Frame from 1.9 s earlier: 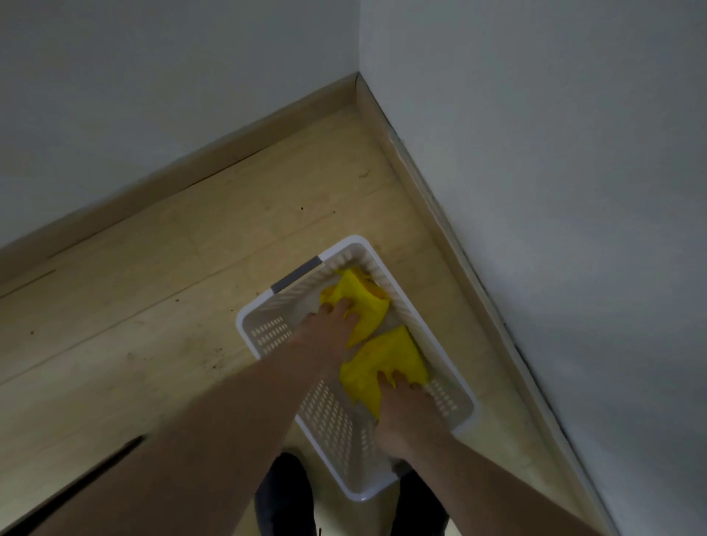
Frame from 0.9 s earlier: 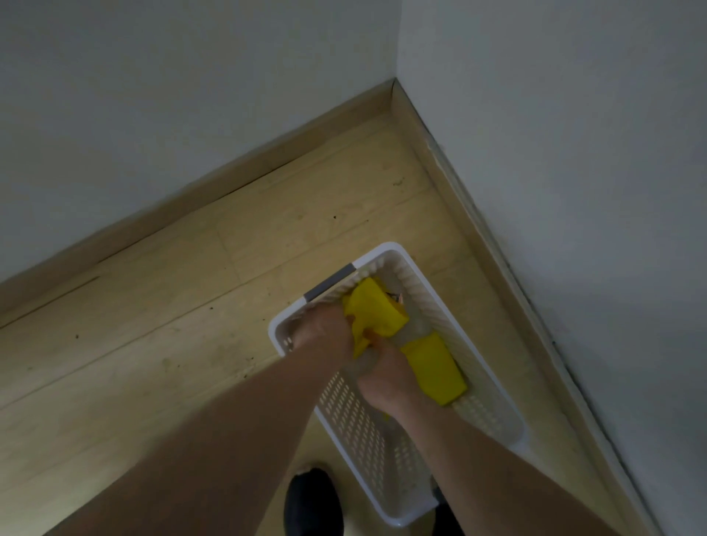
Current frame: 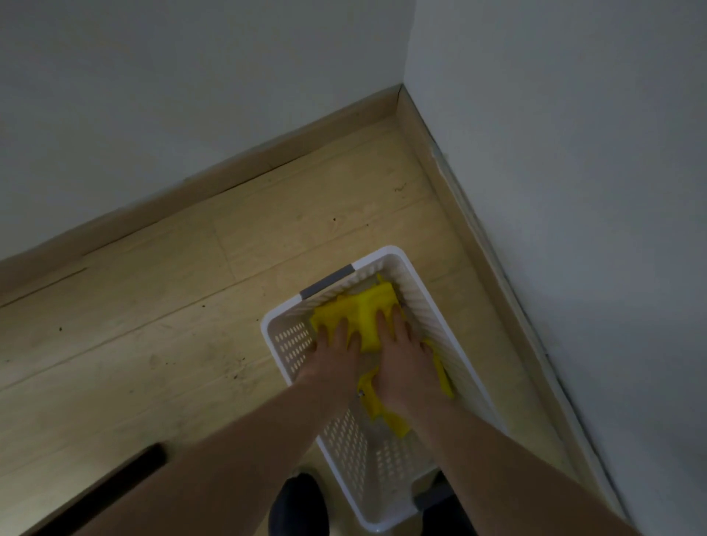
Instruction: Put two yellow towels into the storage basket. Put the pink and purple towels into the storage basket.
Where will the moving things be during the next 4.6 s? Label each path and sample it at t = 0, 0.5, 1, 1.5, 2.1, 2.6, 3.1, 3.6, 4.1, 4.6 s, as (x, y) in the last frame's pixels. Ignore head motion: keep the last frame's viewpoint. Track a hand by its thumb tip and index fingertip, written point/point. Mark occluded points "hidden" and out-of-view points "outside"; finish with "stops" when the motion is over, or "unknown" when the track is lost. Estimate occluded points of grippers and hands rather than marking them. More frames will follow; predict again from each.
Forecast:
left hand: (350, 382)/(351, 331) (349, 375)/(358, 341) (320, 439)/(332, 376) outside unknown
right hand: (365, 369)/(381, 305) (388, 401)/(391, 343) (426, 441)/(420, 371) outside unknown

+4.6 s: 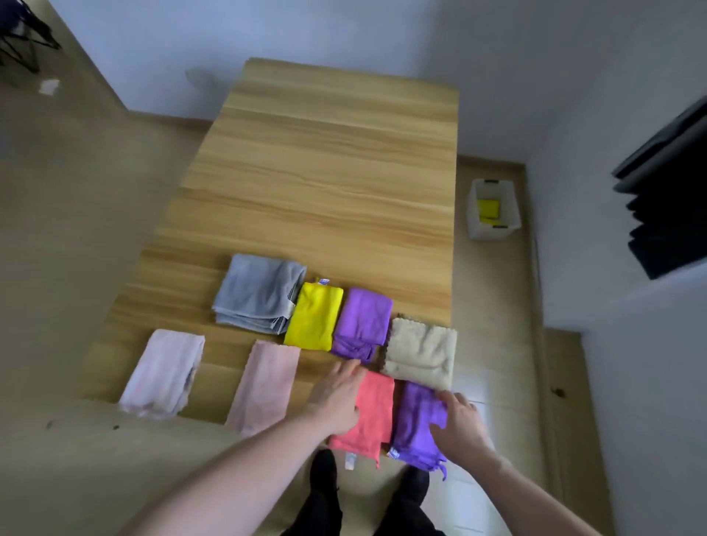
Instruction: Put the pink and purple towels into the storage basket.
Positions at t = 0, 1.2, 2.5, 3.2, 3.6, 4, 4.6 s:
coral pink towel: (368, 414) (352, 430) (621, 308) (612, 168) (626, 110) (615, 80) (566, 76)
purple towel: (420, 427) (421, 441) outside (688, 183) (679, 122) (675, 89) (614, 94)
left hand: (354, 405)/(361, 366) (340, 427)/(348, 413) (621, 299)/(639, 291) (609, 154)/(629, 144) (625, 95)/(643, 84) (615, 65)/(629, 56) (570, 58)/(581, 56)
right hand: (435, 427)/(437, 397) (438, 451)/(437, 434) outside outside (699, 115)/(695, 111) (685, 86)/(688, 76) (621, 91)/(622, 88)

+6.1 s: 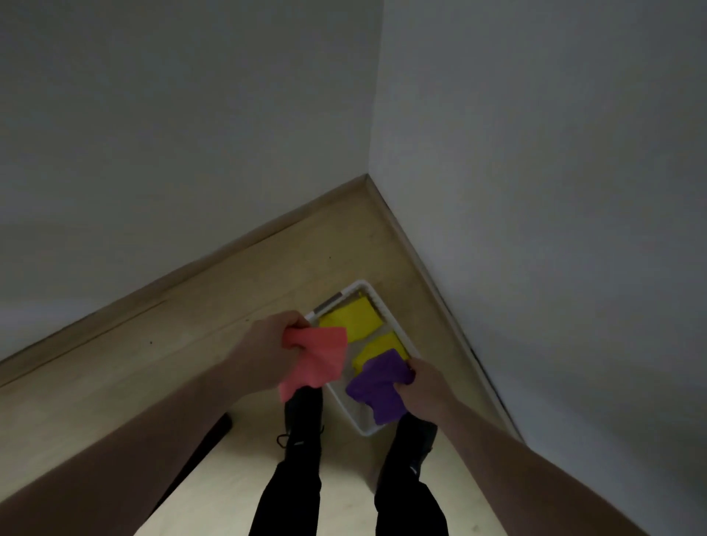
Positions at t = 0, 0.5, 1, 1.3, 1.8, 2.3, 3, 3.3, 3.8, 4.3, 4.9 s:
coral pink towel: (316, 357) (328, 338) (339, 340) (343, 340) (338, 345) (359, 339) (359, 317) (352, 315) (348, 310) (353, 316) (353, 316)
purple towel: (381, 386) (375, 373) (381, 360) (382, 359) (377, 370) stops
left hand: (301, 345)/(313, 340) (316, 324)/(328, 322) (328, 326)/(341, 325) (333, 325)/(345, 324) (326, 328)/(341, 317) (353, 328)/(351, 310) (338, 332)/(342, 302) (332, 356)/(338, 321) (344, 350)/(346, 314) (333, 362)/(340, 327) outside
right hand: (395, 384)/(397, 383) (388, 364)/(387, 371) (384, 388)/(388, 351) (383, 381)/(376, 355) (358, 385)/(356, 345) (367, 344)/(364, 344) (362, 332)/(374, 329) (368, 349)/(367, 313) (361, 344)/(358, 309) (384, 379)/(383, 338) outside/(413, 447)

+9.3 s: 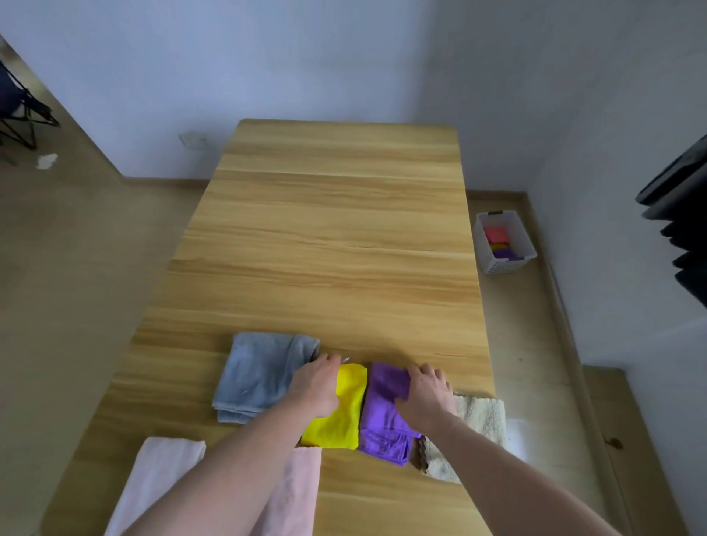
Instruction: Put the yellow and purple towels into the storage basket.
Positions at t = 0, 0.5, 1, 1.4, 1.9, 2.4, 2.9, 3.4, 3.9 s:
yellow towel with tag: (340, 407) (339, 414) (344, 430) (464, 502) outside outside outside (684, 162) (658, 93)
purple towel: (387, 412) (389, 421) (459, 466) outside outside outside outside outside outside
left hand: (329, 391)/(337, 366) (333, 415)/(325, 400) (345, 423)/(330, 369) (480, 474)/(441, 417) outside outside outside (681, 149)/(667, 146) (654, 81)/(646, 79)
right hand: (398, 397)/(406, 367) (408, 418)/(400, 402) (491, 470)/(480, 448) outside/(687, 526) outside outside outside outside outside

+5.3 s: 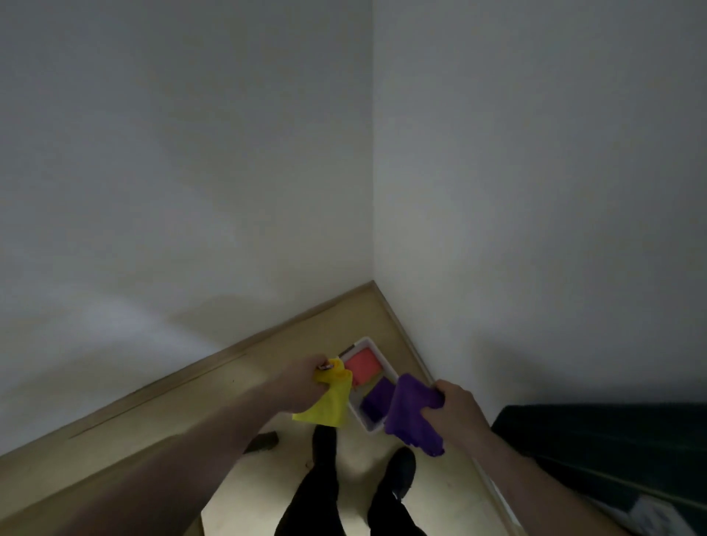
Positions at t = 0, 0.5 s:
yellow towel with tag: (329, 395) (351, 358)
purple towel: (414, 413) (393, 388)
left hand: (326, 379)/(326, 376) (348, 350)/(350, 345)
right hand: (425, 409)/(426, 407) (403, 387)/(404, 385)

